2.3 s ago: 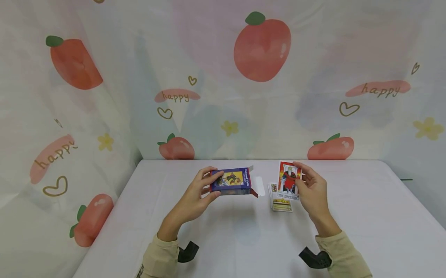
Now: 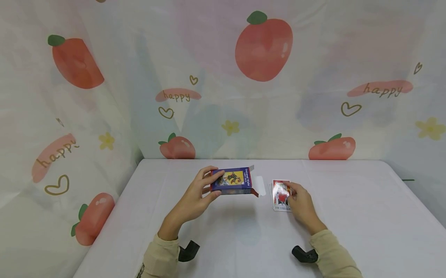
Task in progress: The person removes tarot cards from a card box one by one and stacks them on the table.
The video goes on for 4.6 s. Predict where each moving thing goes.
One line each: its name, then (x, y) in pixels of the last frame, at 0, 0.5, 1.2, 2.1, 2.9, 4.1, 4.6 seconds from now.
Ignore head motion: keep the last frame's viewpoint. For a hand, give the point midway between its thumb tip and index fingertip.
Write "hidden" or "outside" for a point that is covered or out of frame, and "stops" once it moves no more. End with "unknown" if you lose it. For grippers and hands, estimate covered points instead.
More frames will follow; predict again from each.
right hand: (296, 188) (295, 190) (294, 190) (293, 181) (284, 176) (265, 187) (263, 190)

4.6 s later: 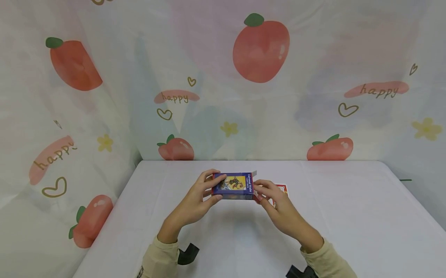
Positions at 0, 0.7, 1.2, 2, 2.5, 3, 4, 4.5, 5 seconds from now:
pale white line-drawn tarot card: hidden (255, 184) (258, 180) (264, 176) (269, 173) (277, 174) (284, 180) (287, 183) (283, 191)
right hand: (261, 191) (263, 189) (271, 185) (281, 177) (291, 173) (298, 170) (300, 172) (298, 174) (295, 183)

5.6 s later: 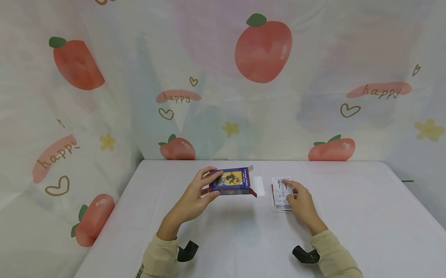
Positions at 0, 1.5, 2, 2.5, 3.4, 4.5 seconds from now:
right hand: (294, 188) (292, 192) (292, 190) (291, 184) (278, 180) (265, 188)

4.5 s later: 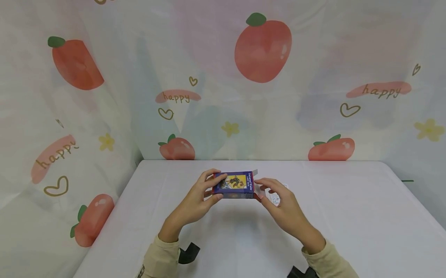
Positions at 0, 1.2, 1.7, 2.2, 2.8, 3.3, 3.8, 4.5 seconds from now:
multicolored illustrated tarot card: hidden hidden hidden hidden (257, 185) (259, 182) (261, 180) (267, 177)
right hand: (265, 188) (263, 192) (262, 192) (263, 191) (264, 189) (269, 185) (273, 182) (287, 176)

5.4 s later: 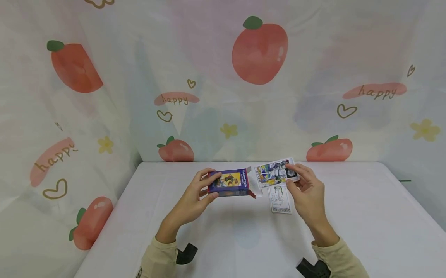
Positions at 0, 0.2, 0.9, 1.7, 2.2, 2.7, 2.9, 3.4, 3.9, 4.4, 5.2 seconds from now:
multicolored illustrated tarot card: (277, 172) (279, 172) (281, 172) (284, 174) (286, 178) (285, 182) (284, 183) (282, 187) (281, 194) (280, 196) (279, 198)
right hand: (294, 173) (295, 172) (300, 170) (299, 170) (300, 170) (298, 174) (297, 175) (296, 179) (293, 185) (292, 189) (292, 192)

